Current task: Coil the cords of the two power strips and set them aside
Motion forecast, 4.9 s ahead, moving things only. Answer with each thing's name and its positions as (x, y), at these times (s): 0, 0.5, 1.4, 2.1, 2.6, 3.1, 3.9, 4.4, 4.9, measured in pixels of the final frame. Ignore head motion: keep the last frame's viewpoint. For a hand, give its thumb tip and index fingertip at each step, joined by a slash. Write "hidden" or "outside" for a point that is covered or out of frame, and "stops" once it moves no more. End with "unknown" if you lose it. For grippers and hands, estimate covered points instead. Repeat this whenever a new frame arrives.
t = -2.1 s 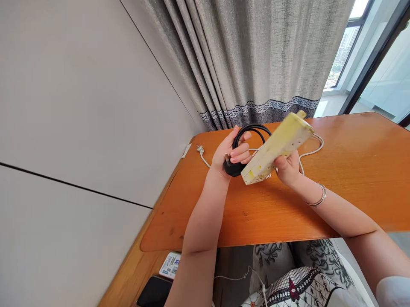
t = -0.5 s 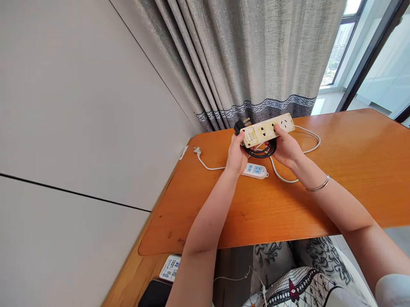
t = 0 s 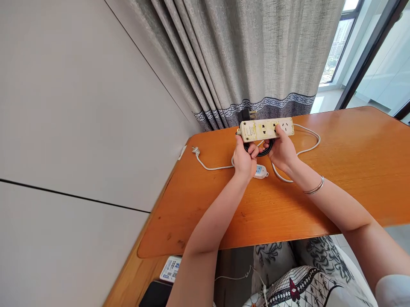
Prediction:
yellowed power strip with black cord: (266, 130) (267, 130) (266, 129) (270, 126) (265, 127) (281, 116) (342, 122) (344, 125) (345, 125)
left hand: (237, 134)/(251, 137) (243, 137)/(246, 139) (252, 132)/(251, 131) (251, 135)/(257, 135) (239, 134)/(246, 140) (251, 138)/(256, 138) (274, 165)/(272, 161) (274, 166)/(273, 161) (269, 166)/(272, 159)
right hand: (277, 120)/(269, 129) (275, 122)/(268, 129) (271, 122)/(271, 125) (278, 122)/(274, 121) (271, 125)/(266, 129) (287, 115)/(285, 117) (343, 122)/(348, 123) (344, 124)/(348, 125) unknown

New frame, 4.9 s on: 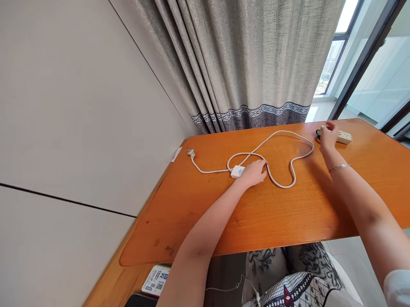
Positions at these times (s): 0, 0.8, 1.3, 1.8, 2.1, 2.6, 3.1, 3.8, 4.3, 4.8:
white and blue power strip with white cord: (241, 172) (248, 174) (250, 169) (251, 169) (245, 176) (249, 209) (248, 205) (243, 174) (255, 209) (257, 208)
left hand: (265, 171)/(268, 165) (230, 156)/(231, 157) (248, 142)/(252, 140) (255, 148)/(259, 141) (257, 147)/(257, 150) (251, 156)/(248, 172) (218, 138)/(248, 146) (242, 143)/(252, 136) (268, 154)/(269, 177) (255, 148)/(250, 169)

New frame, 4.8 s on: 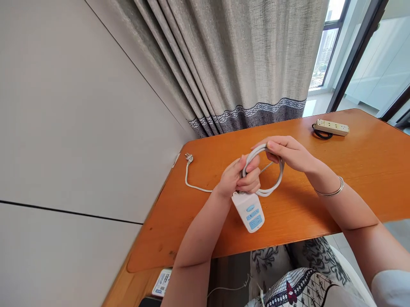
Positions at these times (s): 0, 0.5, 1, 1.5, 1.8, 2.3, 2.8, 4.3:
white and blue power strip with white cord: (249, 211) (235, 206) (224, 174) (238, 188) (244, 209) (241, 204) (247, 195) (250, 194)
left hand: (244, 150)/(243, 172) (156, 139)/(186, 161) (144, 140)/(184, 159) (245, 156)/(249, 165) (250, 160)/(252, 176) (235, 138)/(237, 158) (209, 135)/(218, 152) (224, 136)/(233, 157)
right hand: (266, 143)/(259, 158) (251, 163)/(241, 157) (261, 171)/(246, 157) (252, 178)/(248, 174) (257, 157)/(251, 144) (261, 135)/(259, 153) (259, 132)/(248, 144) (263, 135)/(255, 140)

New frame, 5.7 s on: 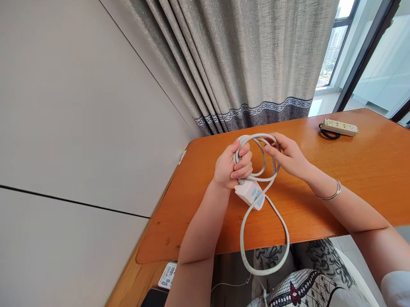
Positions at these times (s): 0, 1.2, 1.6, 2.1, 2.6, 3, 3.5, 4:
white and blue power strip with white cord: (250, 194) (265, 192) (264, 191) (270, 198) (270, 198) (270, 197) (272, 199) (272, 201)
left hand: (237, 138)/(236, 156) (247, 145)/(248, 157) (237, 153)/(238, 164) (246, 160)/(247, 168) (247, 160)/(251, 169) (248, 157)/(252, 170) (251, 161)/(255, 167) (251, 160)/(251, 170)
right hand: (263, 146)/(258, 141) (272, 129)/(277, 146) (273, 155)/(266, 160) (289, 140)/(288, 150) (292, 140)/(291, 144) (272, 164)/(268, 158) (278, 156)/(276, 159) (278, 158)/(272, 159)

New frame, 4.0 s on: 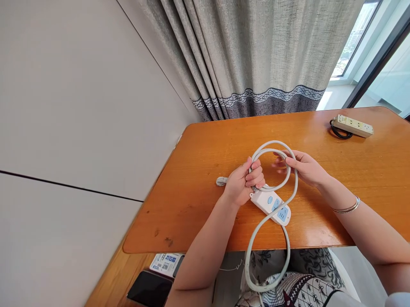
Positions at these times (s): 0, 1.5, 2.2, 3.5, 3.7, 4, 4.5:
white and blue power strip with white cord: (272, 206) (233, 170) (253, 190) (257, 209) (262, 201) (248, 179) (227, 166)
left hand: (251, 157)/(251, 169) (187, 147)/(204, 160) (231, 154)/(234, 177) (241, 156)/(241, 171) (224, 152)/(225, 164) (192, 150)/(201, 163) (240, 172)/(241, 178)
right hand: (284, 158)/(276, 157) (272, 183)/(264, 180) (244, 147)/(238, 134) (262, 149)/(259, 161) (269, 153)/(262, 155) (278, 170)/(272, 149) (249, 217)/(242, 188)

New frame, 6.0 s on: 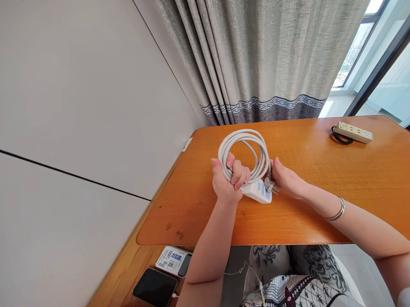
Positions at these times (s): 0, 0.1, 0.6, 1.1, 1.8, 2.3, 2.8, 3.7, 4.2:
white and blue power strip with white cord: (257, 191) (258, 189) (263, 197) (257, 184) (271, 201) (278, 197) (289, 195) (307, 205) (298, 194)
left hand: (205, 151)/(227, 168) (206, 152)/(228, 168) (215, 152)/(227, 162) (209, 159)/(234, 171) (225, 152)/(235, 166) (243, 154)/(254, 164) (252, 158)/(258, 156) (276, 174)/(278, 174) (258, 158)/(258, 158)
right hand: (271, 156)/(257, 178) (267, 160)/(256, 177) (270, 170)/(264, 156) (266, 172)/(263, 154) (259, 184)/(270, 167) (275, 163)/(273, 166) (278, 161)/(277, 167) (278, 184)/(280, 188) (288, 189)/(286, 184)

